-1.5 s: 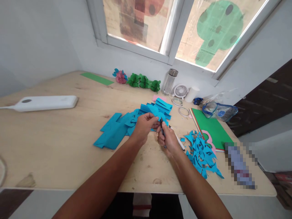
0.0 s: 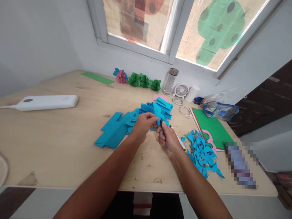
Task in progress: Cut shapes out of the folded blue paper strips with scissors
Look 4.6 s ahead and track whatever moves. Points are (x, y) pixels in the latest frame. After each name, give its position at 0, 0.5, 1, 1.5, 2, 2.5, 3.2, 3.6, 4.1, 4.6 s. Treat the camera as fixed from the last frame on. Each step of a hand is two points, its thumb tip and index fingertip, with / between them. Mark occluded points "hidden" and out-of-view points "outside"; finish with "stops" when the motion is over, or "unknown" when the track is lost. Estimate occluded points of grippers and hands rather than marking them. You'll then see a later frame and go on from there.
blue paper strip with wavy shape: (158, 113) (159, 113) (160, 113) (160, 113) (162, 113) (163, 114) (163, 115) (164, 116) stops

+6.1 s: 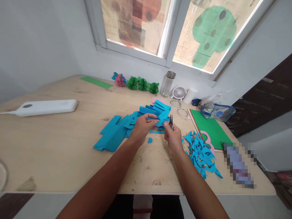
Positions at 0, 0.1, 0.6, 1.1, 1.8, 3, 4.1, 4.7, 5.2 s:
small black scissors: (171, 122) (173, 122) (165, 126) (163, 126) (160, 125) stops
right hand: (165, 122)/(164, 126) (165, 123)/(165, 125) (158, 128)/(162, 132) unknown

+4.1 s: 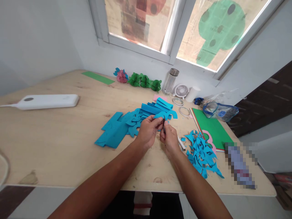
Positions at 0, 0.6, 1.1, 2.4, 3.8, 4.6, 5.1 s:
small black scissors: (164, 124) (163, 125) (163, 124) (162, 126) (178, 120) (173, 121) (170, 122)
blue paper strip with wavy shape: (166, 114) (165, 116) (166, 117) (164, 120) (166, 123) (161, 114) (164, 114)
right hand: (166, 121)/(163, 131) (165, 120)/(164, 132) (165, 120)/(161, 130) (163, 121)/(160, 131) (170, 121)/(172, 124) (165, 123)/(167, 124) (163, 124)/(164, 125)

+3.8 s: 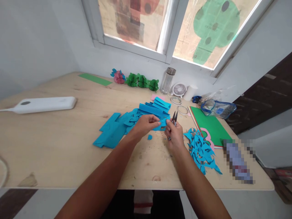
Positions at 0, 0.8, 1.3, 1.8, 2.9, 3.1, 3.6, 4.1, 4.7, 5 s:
small black scissors: (175, 119) (170, 120) (167, 121) (161, 126) stops
blue paper strip with wavy shape: (164, 122) (158, 113) (161, 113) (158, 112) stops
left hand: (162, 123)/(159, 123) (160, 117)/(157, 119) (162, 119)/(159, 120) (158, 116)/(155, 118) stops
right hand: (167, 120)/(170, 123) (163, 122)/(164, 123) (160, 123)/(162, 124) (162, 119)/(157, 131) (161, 120)/(155, 129) stops

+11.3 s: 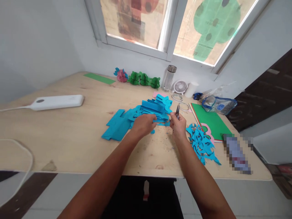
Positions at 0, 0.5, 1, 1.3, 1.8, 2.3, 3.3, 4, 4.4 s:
small black scissors: (177, 111) (191, 110) (209, 125) (211, 125) (176, 132) (168, 127) (167, 128) (171, 125) (173, 123)
blue paper strip with wavy shape: (167, 105) (179, 101) (194, 113) (195, 114) (163, 127) (154, 134) (154, 134) (154, 134) hidden
folded blue paper strip: (115, 117) (115, 117) (115, 117) (115, 117) (115, 117) (115, 117) (115, 117) (148, 128) (162, 127)
small blue paper scrap: (153, 132) (153, 132) (161, 131) hidden hidden hidden hidden hidden hidden
left hand: (156, 125)/(156, 124) (152, 129)/(153, 127) (155, 134)/(156, 136) (188, 140)/(188, 139) (125, 125)/(127, 125) (121, 132)/(118, 128) (115, 118)/(115, 117) (144, 127)/(146, 128) (162, 129)/(158, 129)
right hand: (170, 112)/(171, 115) (182, 110)/(184, 113) (199, 125)/(200, 129) (200, 126)/(201, 130) (170, 133)/(172, 138) (164, 130)/(165, 133) (165, 130)/(163, 132) (168, 127)/(167, 130) (168, 125)/(167, 128)

